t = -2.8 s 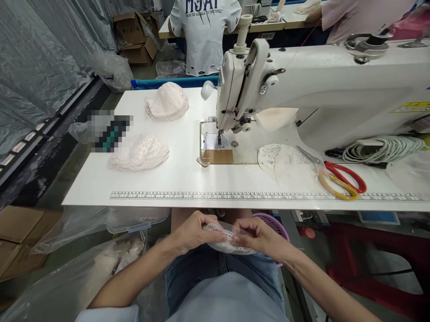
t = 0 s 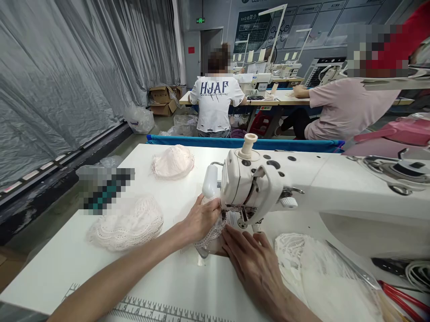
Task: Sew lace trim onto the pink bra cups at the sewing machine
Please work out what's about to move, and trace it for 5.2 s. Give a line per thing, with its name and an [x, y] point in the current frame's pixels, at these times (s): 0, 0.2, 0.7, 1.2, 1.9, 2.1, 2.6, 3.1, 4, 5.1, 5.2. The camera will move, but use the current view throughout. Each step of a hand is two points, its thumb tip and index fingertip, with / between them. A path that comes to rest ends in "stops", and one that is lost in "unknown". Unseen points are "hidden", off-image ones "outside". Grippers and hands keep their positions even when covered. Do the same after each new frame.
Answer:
white lace and mesh cup piece: [212, 234] [213, 231] [212, 216] [213, 209] [205, 318] outside outside outside outside outside outside
left hand: [213, 211]/[215, 225] [214, 222]/[223, 226] [221, 236]/[224, 239] [216, 227]/[226, 221] [230, 287]/[218, 267] outside outside outside outside outside outside
right hand: [231, 241]/[223, 234] [234, 242]/[224, 237] [235, 241]/[224, 236] [234, 240]/[226, 233] [227, 281]/[232, 283] outside/[231, 312] outside outside outside outside outside

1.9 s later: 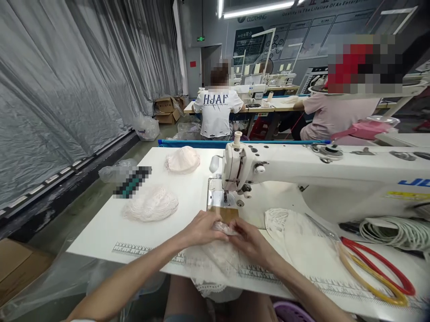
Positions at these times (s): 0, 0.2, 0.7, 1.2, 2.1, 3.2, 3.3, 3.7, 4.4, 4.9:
white lace and mesh cup piece: [215, 255] [225, 289] outside outside outside outside outside outside outside outside
left hand: [231, 235]/[222, 227] [232, 277]/[215, 264] outside outside outside outside outside outside outside [216, 299]/[213, 305]
right hand: [229, 232]/[233, 234] [236, 265]/[232, 244] outside outside outside outside outside outside outside [229, 319]/outside

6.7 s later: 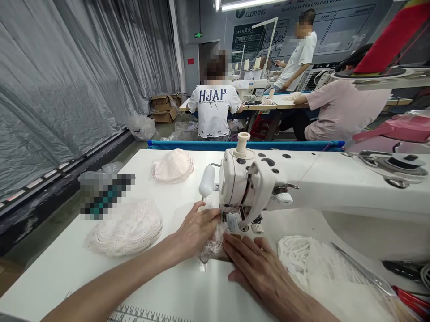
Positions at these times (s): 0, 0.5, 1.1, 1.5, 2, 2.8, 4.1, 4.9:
white lace and mesh cup piece: [211, 233] [211, 228] [211, 217] [208, 213] [208, 211] [174, 277] [176, 320] outside
white lace and mesh cup piece: [317, 270] [317, 270] [317, 270] [317, 270] [317, 270] [304, 264] [311, 250] [311, 250]
left hand: [214, 228]/[223, 222] [211, 222]/[216, 224] [212, 238]/[211, 252] [211, 233]/[206, 247] [215, 230]/[215, 231] [182, 315]/[186, 308] outside/[178, 288] outside
right hand: [230, 265]/[222, 243] [228, 269]/[221, 242] [229, 270]/[224, 250] [228, 272]/[220, 249] [231, 263]/[219, 245] [289, 258]/[284, 271] outside/[263, 278] outside

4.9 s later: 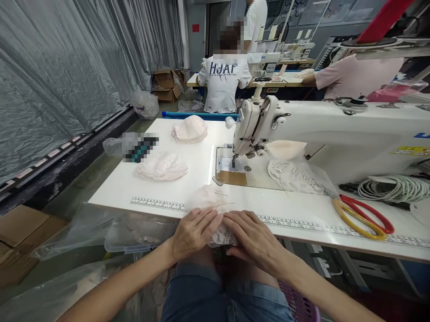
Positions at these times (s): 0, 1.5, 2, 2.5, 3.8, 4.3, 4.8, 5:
white lace and mesh cup piece: [214, 217] [233, 277] [234, 275] [240, 262] [229, 269] [230, 278] [228, 261] [216, 208]
left hand: [214, 227]/[223, 216] [236, 268]/[232, 274] [234, 266]/[231, 269] [239, 256]/[236, 258] [233, 277]/[233, 272] [233, 273]/[230, 278] [226, 252]/[223, 257] [227, 189]/[219, 193]

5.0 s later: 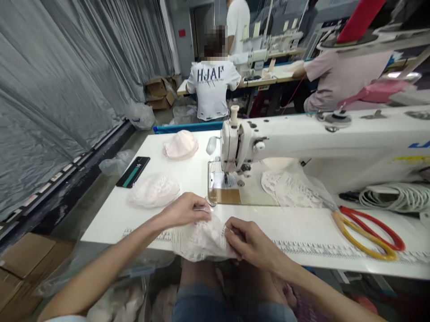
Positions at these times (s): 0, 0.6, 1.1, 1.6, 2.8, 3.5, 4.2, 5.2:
white lace and mesh cup piece: [205, 239] [202, 204] [210, 196] [205, 197] [207, 188] [207, 180] [208, 178] [207, 212]
left hand: [214, 218]/[208, 220] [220, 188]/[213, 183] [219, 179]/[224, 183] [226, 190]/[225, 188] [227, 180]/[224, 187] [226, 187]/[231, 188] [223, 185]/[230, 185] [221, 230]/[229, 219]
right hand: [227, 231]/[232, 242] [234, 196]/[223, 196] [238, 193]/[224, 194] [240, 196]/[230, 198] [246, 195]/[228, 191] [240, 195]/[230, 194] [234, 196]/[229, 192] [273, 195]/[280, 192]

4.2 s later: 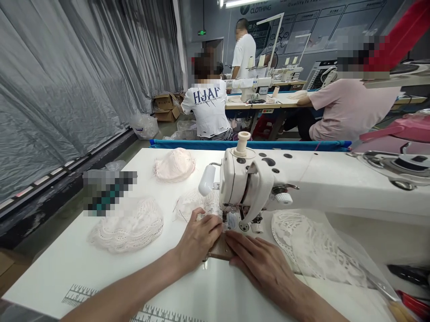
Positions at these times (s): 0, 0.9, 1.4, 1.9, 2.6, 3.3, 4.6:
white lace and mesh cup piece: [200, 209] [195, 257] [275, 286] [323, 267] stops
white lace and mesh cup piece: [313, 243] [313, 243] [405, 294] [252, 287] [234, 262] [217, 270] outside
left hand: [218, 229]/[227, 229] [211, 299]/[222, 283] outside [217, 251]/[222, 240] [220, 245]/[224, 225] [222, 260]/[224, 238] [218, 276]/[213, 281]
right hand: [232, 252]/[225, 240] [289, 260]/[299, 255] outside/[428, 300] outside/[262, 300] [411, 320]/[393, 304] [226, 244]/[233, 252] [229, 278]/[246, 294]

